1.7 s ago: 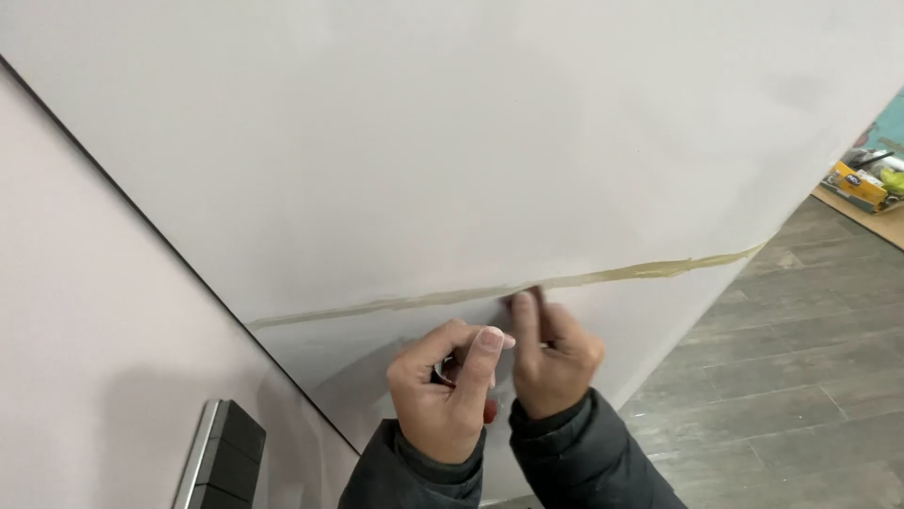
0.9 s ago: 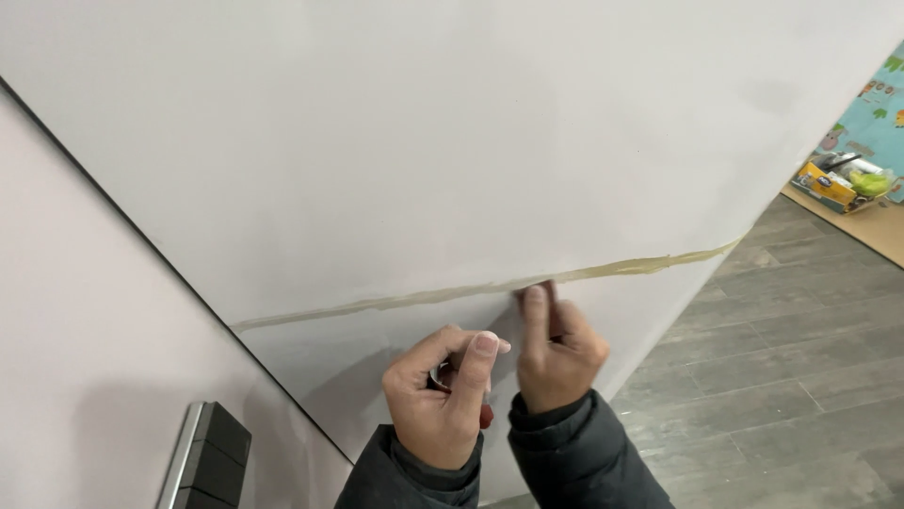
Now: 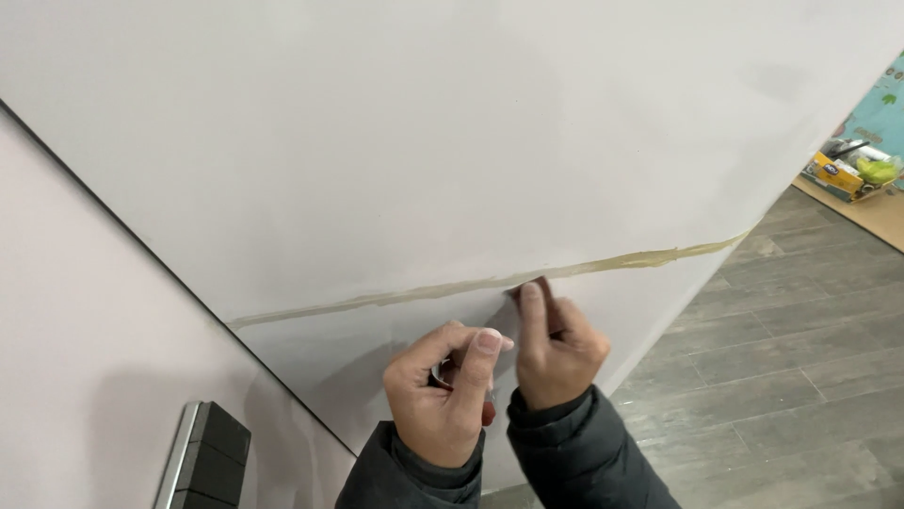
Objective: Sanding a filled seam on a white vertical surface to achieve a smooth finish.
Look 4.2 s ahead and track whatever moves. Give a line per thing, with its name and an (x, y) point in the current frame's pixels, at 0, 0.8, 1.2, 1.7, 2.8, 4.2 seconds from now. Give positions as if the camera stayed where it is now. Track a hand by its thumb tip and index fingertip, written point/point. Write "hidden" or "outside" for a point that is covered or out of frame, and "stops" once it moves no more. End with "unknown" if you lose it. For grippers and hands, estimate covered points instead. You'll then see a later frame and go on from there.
small reddish-brown sandpaper block: (530, 293) (512, 296) (562, 283) (540, 286) (577, 281) (627, 331)
right hand: (532, 289)/(525, 315) (511, 292)/(520, 340) (564, 277)/(553, 289) (540, 280)/(535, 291) (564, 278)/(553, 292) (608, 333)/(622, 358)

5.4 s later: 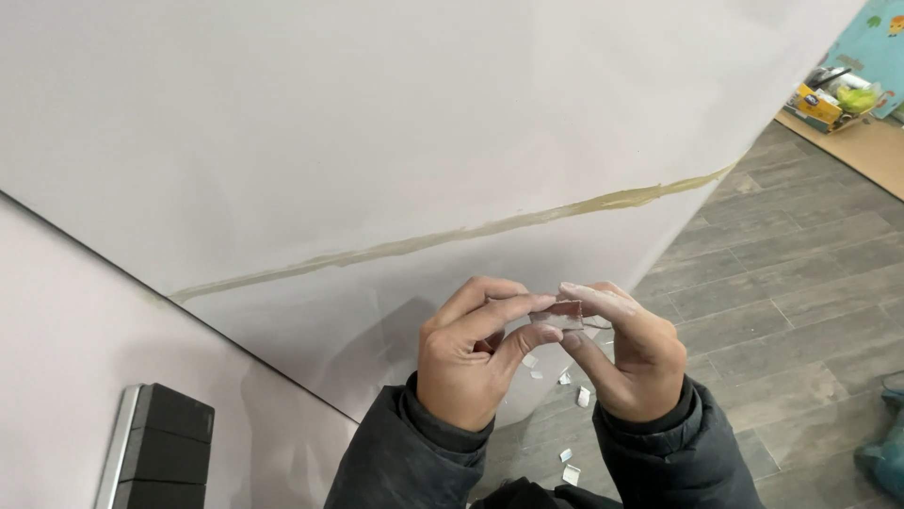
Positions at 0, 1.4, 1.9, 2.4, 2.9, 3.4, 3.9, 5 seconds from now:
small reddish-brown sandpaper block: (559, 315) (553, 238) (549, 228) (551, 232) (557, 226) (531, 234) (526, 237) (550, 230)
small metal tool with red handle: (483, 346) (446, 323) (443, 324) (452, 329) (452, 327) (450, 325) (453, 328) (458, 327)
left hand: (559, 328)/(552, 297) (500, 282)/(492, 268) (495, 279)/(492, 272) (506, 286)/(503, 281) (506, 285)/(503, 283) (505, 285)/(503, 284) (510, 287)/(508, 287) (517, 288)/(514, 290)
right hand: (564, 331)/(570, 287) (552, 240)/(549, 242) (545, 224)/(543, 235) (549, 226)/(540, 242) (552, 223)/(536, 239) (545, 223)/(534, 242) (545, 225)/(532, 241) (567, 219)/(555, 237)

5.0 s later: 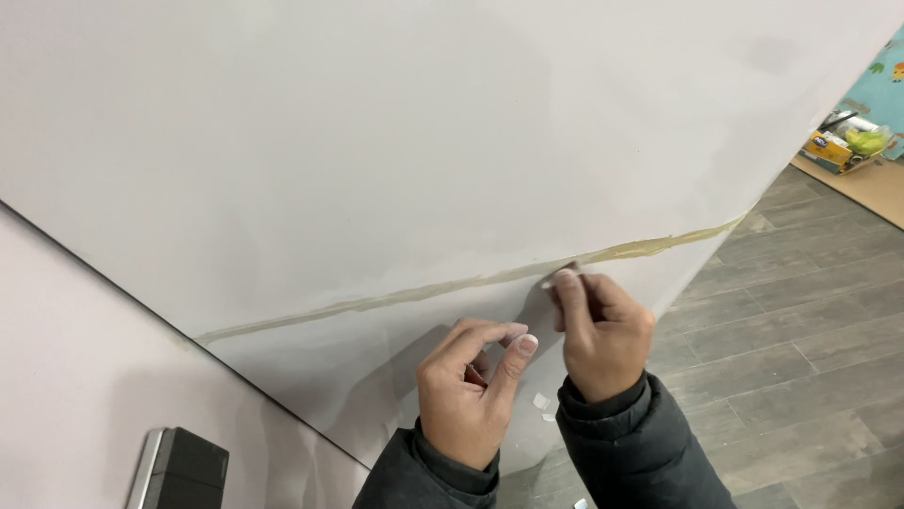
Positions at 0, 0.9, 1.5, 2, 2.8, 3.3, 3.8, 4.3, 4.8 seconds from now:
small reddish-brown sandpaper block: (564, 279) (551, 287) (592, 268) (582, 269) (570, 270) (587, 264) (586, 266) (583, 266) (556, 272)
left hand: (531, 339)/(528, 340) (534, 341)/(532, 341) (536, 343)/(535, 343) (537, 344)/(535, 343) (536, 343)/(533, 339) (540, 345)/(535, 342) (538, 344)/(535, 343) (536, 343)/(534, 339) (509, 335)/(513, 338)
right hand: (580, 269)/(568, 285) (566, 274)/(556, 283) (582, 265)/(569, 274) (577, 266)/(565, 280) (578, 263)/(564, 275) (582, 263)/(567, 275) (577, 262)/(564, 271) (570, 262)/(556, 272) (546, 271)/(537, 293)

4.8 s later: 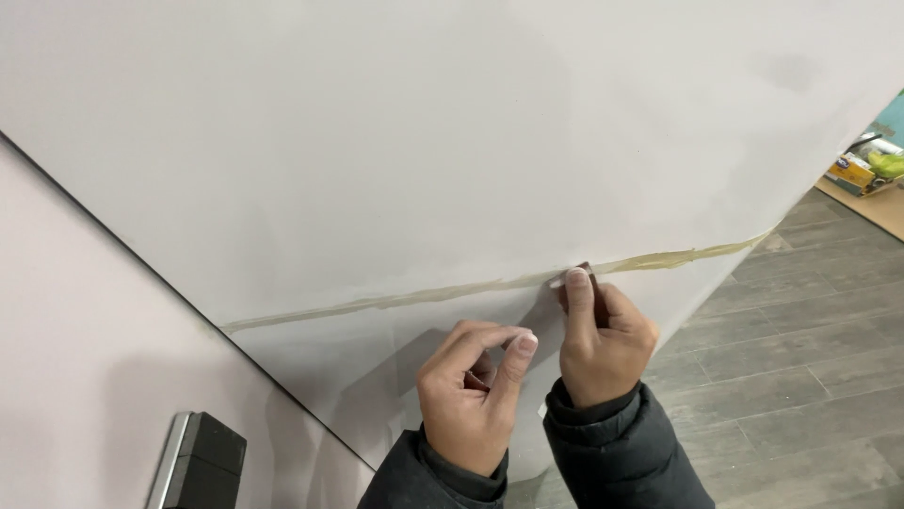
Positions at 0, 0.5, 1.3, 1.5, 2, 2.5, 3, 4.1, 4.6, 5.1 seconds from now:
small reddish-brown sandpaper block: (575, 279) (559, 284) (536, 297) (566, 285) (559, 289) (565, 286) (566, 287) (581, 276) (570, 274) (572, 272)
right hand: (566, 277)/(554, 299) (563, 277)/(549, 300) (550, 285)/(539, 296) (580, 276)/(564, 292) (581, 277)/(566, 290) (585, 272)/(569, 285) (579, 275)/(566, 280) (566, 272)/(551, 286) (553, 271)/(546, 282) (568, 268)/(553, 296)

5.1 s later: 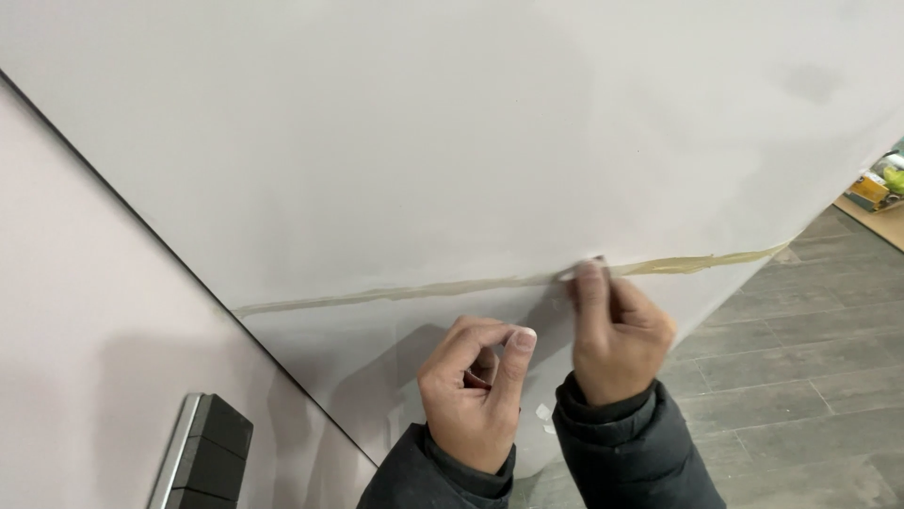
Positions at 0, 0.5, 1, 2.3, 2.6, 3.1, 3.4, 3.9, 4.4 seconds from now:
small reddish-brown sandpaper block: (585, 273) (557, 287) (557, 290) (580, 287) (597, 283) (571, 281) (549, 295) (557, 297) (548, 292)
small metal tool with red handle: (476, 380) (464, 375) (470, 377) (480, 381) (471, 366) (466, 364) (470, 368) (468, 370) (462, 368)
left hand: (527, 334)/(528, 346) (514, 328)/(514, 344) (519, 330)/(519, 346) (529, 335)/(532, 342) (513, 317)/(518, 324) (512, 317)/(517, 327) (517, 321)/(519, 334) (515, 323)/(518, 333) (508, 320)/(512, 331)
right hand: (581, 268)/(564, 295) (564, 280)/(551, 292) (578, 278)/(564, 289) (579, 282)/(571, 291) (583, 275)/(572, 293) (576, 276)/(566, 284) (559, 285)/(554, 296) (564, 283)/(560, 303) (557, 279)/(556, 300)

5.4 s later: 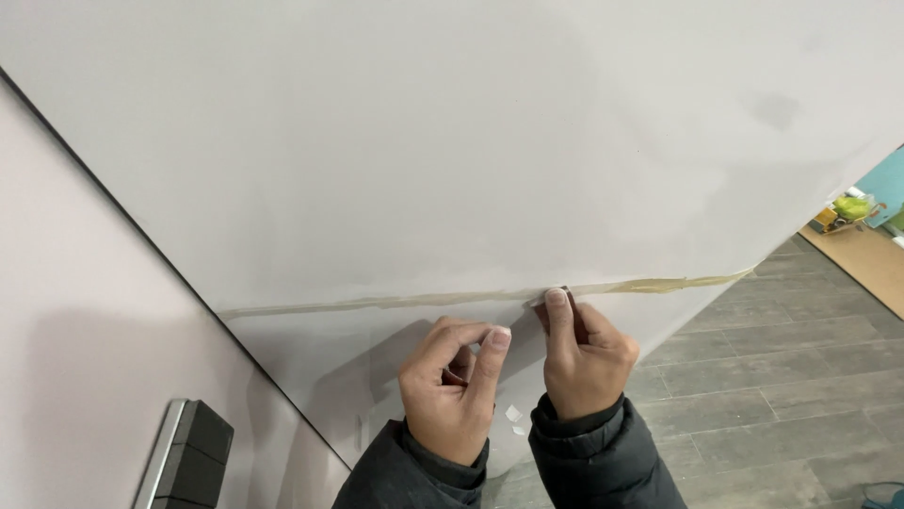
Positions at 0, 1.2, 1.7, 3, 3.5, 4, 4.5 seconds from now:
small reddish-brown sandpaper block: (555, 304) (555, 308) (559, 302) (567, 305) (590, 382) (595, 389) (595, 398)
small metal tool with red handle: (455, 378) (456, 379) (457, 378) (457, 372) (514, 418) (527, 412) (531, 414)
left hand: (501, 334)/(503, 341) (504, 332)/(506, 343) (507, 336)/(509, 346) (505, 329)/(506, 336) (587, 388)/(575, 357) (578, 382)/(579, 369) (579, 384)/(576, 383)
right hand: (558, 290)/(545, 304) (555, 294)/(541, 310) (558, 292)/(544, 317) (566, 295)/(551, 309) (584, 368)/(580, 358) (580, 395)/(566, 398) (586, 405)/(590, 389)

